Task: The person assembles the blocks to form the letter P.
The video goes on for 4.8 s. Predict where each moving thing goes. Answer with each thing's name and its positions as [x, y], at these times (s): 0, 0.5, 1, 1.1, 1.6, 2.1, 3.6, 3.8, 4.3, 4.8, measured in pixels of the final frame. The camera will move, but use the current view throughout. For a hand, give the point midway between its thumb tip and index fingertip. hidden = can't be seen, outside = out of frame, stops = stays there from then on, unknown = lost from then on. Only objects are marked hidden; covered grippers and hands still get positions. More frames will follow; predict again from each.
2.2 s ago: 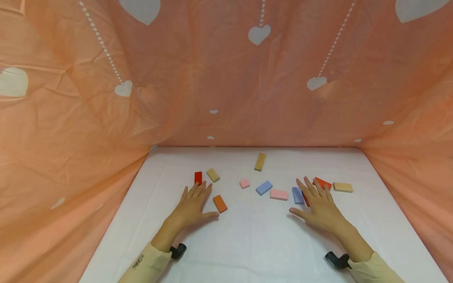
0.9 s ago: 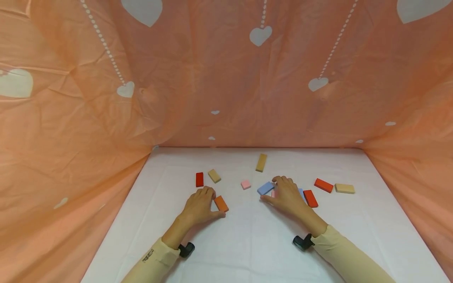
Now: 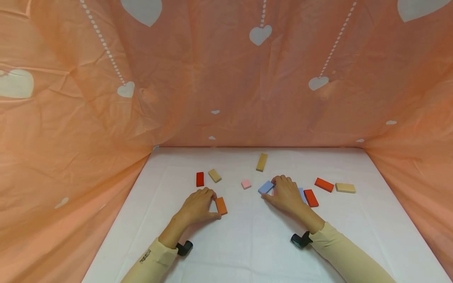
orange block: [221, 206] [222, 204] [229, 204] [230, 204] [236, 205] [243, 207] [249, 213] stops
light blue block: [266, 187] [265, 187] [263, 194] [263, 196] [261, 211] [256, 224] [253, 233] stops
left hand: [215, 209] [216, 207] [223, 206] [224, 206] [230, 206] [237, 209] [243, 213] stops
right hand: [265, 190] [264, 190] [263, 195] [263, 198] [261, 213] [256, 226] [254, 236] stops

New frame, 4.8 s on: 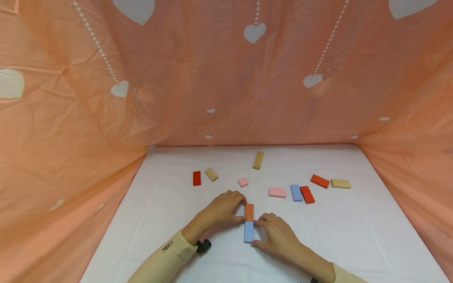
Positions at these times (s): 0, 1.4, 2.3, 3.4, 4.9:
short tan wooden block: [212, 174] [212, 174] [212, 174] [223, 178] [242, 189]
left hand: [243, 212] [214, 181] [208, 176] [218, 181] [237, 190]
right hand: [251, 235] [247, 222] stops

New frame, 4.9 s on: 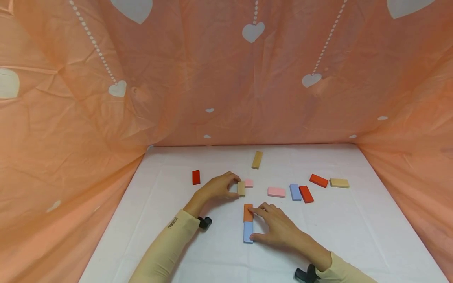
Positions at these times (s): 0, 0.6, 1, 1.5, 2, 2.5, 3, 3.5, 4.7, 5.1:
short tan wooden block: [241, 189] [247, 192] [248, 193] [248, 194] stops
left hand: [237, 190] [242, 194] [243, 195] [244, 195] [244, 196] [244, 195] [230, 187] [212, 179] [192, 177] [192, 178]

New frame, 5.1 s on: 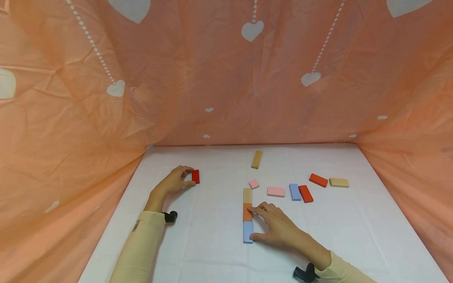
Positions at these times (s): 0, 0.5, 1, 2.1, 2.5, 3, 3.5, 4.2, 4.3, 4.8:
red block: [195, 177] [198, 176] [210, 177] [238, 178] [243, 181] [247, 181] stops
left hand: [192, 177] [194, 178] [207, 178] [234, 180] [240, 181] [243, 182] stops

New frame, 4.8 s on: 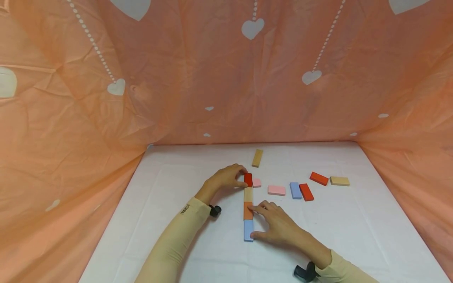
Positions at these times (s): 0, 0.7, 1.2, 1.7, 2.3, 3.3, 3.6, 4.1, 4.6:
long tan wooden block: [257, 158] [257, 158] [257, 158] [257, 158] [258, 159] [254, 160] [252, 162] [249, 164] [249, 165]
left hand: [244, 180] [248, 165] [250, 160] [254, 158] [256, 159] [250, 162] [247, 163] [245, 164] [244, 166]

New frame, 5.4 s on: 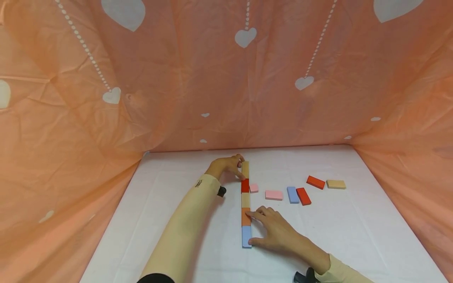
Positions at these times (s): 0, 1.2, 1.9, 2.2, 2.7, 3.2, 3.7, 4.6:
pink rectangular block: [274, 195] [274, 195] [274, 195] [274, 195] [274, 195] [272, 195] [270, 186] [263, 167]
left hand: [242, 171] [242, 170] [239, 182] [239, 191] [240, 200] stops
right hand: [244, 229] [244, 229] [255, 213] [263, 203] [270, 196] [274, 197] [272, 187] [262, 167]

